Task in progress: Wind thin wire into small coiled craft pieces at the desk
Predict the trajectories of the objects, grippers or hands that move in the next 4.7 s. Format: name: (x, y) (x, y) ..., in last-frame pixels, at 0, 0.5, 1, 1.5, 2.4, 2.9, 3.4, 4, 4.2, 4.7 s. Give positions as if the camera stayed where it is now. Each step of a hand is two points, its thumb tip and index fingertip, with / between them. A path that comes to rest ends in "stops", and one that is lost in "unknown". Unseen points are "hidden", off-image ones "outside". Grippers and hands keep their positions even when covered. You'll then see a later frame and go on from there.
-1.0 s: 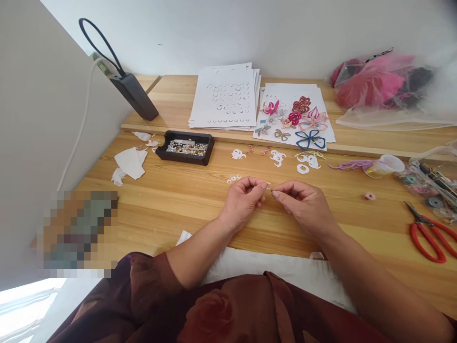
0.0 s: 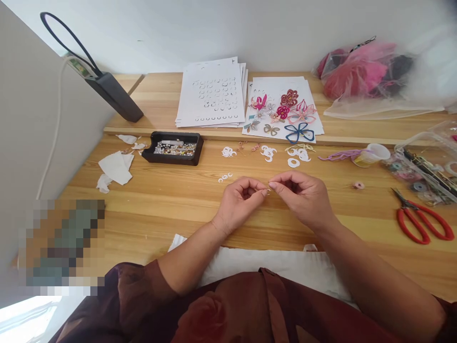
small thread-wrapped wire craft piece: (268, 189) (265, 185) (258, 181) (267, 188) (259, 182) (266, 189) (269, 189) (259, 183) (259, 187) (270, 191)
left hand: (270, 191)/(265, 192) (267, 183)/(261, 188) (260, 179)/(253, 185) (269, 189)/(263, 192) (260, 179)/(254, 186) (265, 190)/(261, 191) (271, 188)/(263, 192) (259, 180)/(253, 185) (260, 182)/(254, 185) (270, 190)/(264, 193)
right hand: (271, 184)/(271, 186) (267, 182)/(271, 184) (265, 188)/(265, 188) (274, 185)/(273, 187) (264, 190)/(264, 188) (276, 188)/(272, 188) (271, 184)/(274, 184) (264, 191)/(265, 190) (263, 193)/(262, 191) (275, 183)/(276, 186)

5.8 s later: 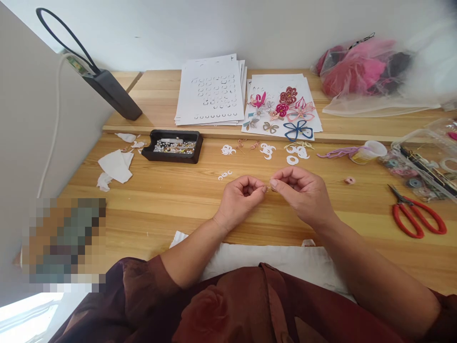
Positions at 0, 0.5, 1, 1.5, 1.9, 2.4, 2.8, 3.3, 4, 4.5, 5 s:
small thread-wrapped wire craft piece: (267, 188) (261, 182) (259, 181) (259, 183) (262, 185) (266, 185) (266, 184) (265, 183) (264, 182) (267, 184) (261, 182)
left hand: (269, 187)/(263, 190) (264, 178)/(257, 185) (261, 177)/(254, 184) (261, 178)/(255, 183) (262, 184)/(259, 185) (265, 186)/(262, 188) (266, 185)/(265, 184) (265, 185)/(263, 185) (264, 184)/(261, 184) (269, 184)/(265, 187) (264, 178)/(259, 183)
right hand: (270, 180)/(273, 182) (264, 184)/(268, 186) (269, 188)/(261, 186) (267, 190)/(260, 188) (271, 188)/(264, 186) (273, 185)/(267, 183) (270, 184)/(268, 185) (271, 183)/(270, 182) (270, 183)/(268, 182) (266, 183)/(268, 183) (264, 187)/(263, 187)

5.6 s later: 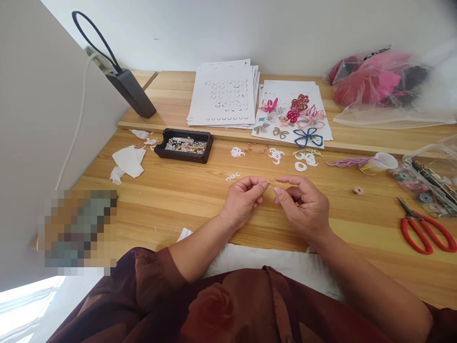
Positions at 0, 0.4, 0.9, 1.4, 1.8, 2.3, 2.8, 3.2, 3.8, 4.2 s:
small thread-wrapped wire craft piece: (271, 184) (272, 185) (272, 186) (273, 187) (275, 187) (270, 182) (268, 186) (269, 185) (277, 192) (278, 191)
left hand: (273, 182)/(266, 186) (274, 183)/(268, 186) (274, 183)/(269, 186) (277, 187)/(270, 189) (278, 186)/(271, 188) (272, 182)/(266, 187) (271, 181)/(266, 186) (271, 181)/(266, 187) (281, 190)/(273, 193) (281, 192)/(274, 192)
right hand: (275, 189)/(276, 179) (275, 191)/(277, 183) (277, 192)/(276, 188) (278, 189)/(277, 189) (278, 187)/(279, 188) (276, 185)/(277, 183) (272, 195)/(269, 193) (275, 192)/(271, 190) (284, 184)/(282, 185) (279, 184)/(280, 186)

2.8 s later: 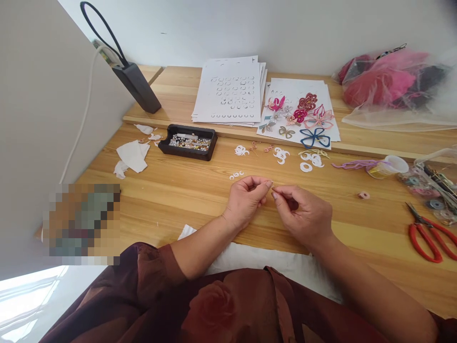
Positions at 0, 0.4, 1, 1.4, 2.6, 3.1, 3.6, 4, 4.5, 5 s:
small thread-wrapped wire craft piece: (272, 186) (273, 185) (282, 193) (283, 192) (275, 184) (274, 192) (283, 192) (277, 186) (275, 186) (280, 191)
left hand: (276, 181)/(270, 186) (276, 181)/(271, 186) (286, 191)/(278, 193) (286, 192)/(279, 192) (277, 182)/(268, 185) (273, 189)/(272, 190) (285, 192)/(278, 194) (280, 184)/(271, 187) (277, 182)/(269, 185) (274, 193)/(276, 194)
right hand: (277, 196)/(273, 193) (279, 192)/(275, 190) (289, 185)/(287, 186) (284, 185)/(285, 187) (281, 190)/(280, 190) (282, 196)/(277, 195) (286, 186)/(288, 186) (281, 189)/(282, 190) (281, 192)/(277, 190) (289, 192)/(285, 191)

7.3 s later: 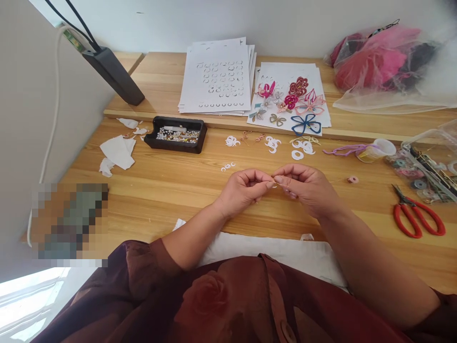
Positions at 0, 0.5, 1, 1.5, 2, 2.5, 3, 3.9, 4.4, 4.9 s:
small thread-wrapped wire craft piece: (275, 184) (267, 176) (265, 177) (272, 180) (270, 179) (267, 176) (267, 177) (269, 181) (273, 188) (273, 189)
left hand: (278, 182)/(271, 185) (271, 172)/(261, 176) (270, 174)/(262, 177) (271, 182)/(268, 183) (274, 177)/(266, 181) (271, 173)/(262, 177) (270, 173)/(262, 177) (271, 183)/(267, 183) (274, 192)/(269, 190) (276, 191)/(270, 191)

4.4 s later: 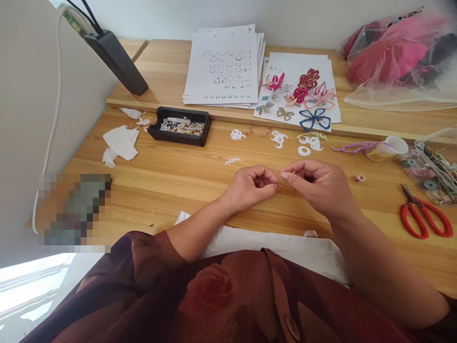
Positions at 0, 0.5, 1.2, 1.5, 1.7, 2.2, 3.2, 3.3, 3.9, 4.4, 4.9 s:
small thread-wrapped wire craft piece: (278, 184) (278, 185) (273, 171) (274, 172) (274, 172) (270, 174) (280, 182) (281, 182) (280, 178) (275, 172) (274, 170)
left hand: (280, 187)/(275, 185) (282, 187)/(275, 186) (277, 166)/(266, 170) (278, 167)/(267, 171) (278, 167)/(268, 171) (275, 167)/(266, 172) (279, 182)/(275, 185) (281, 183)/(276, 185) (286, 176)/(276, 178) (281, 169)/(270, 175) (279, 166)/(269, 172)
right hand: (283, 174)/(282, 176) (287, 172)/(287, 173) (279, 178)/(276, 174) (280, 178)/(277, 175) (278, 178)/(276, 177) (277, 183)/(271, 177) (287, 181)/(283, 182) (288, 179)/(284, 180) (278, 175)/(281, 179) (276, 175)/(277, 180) (282, 178)/(277, 175)

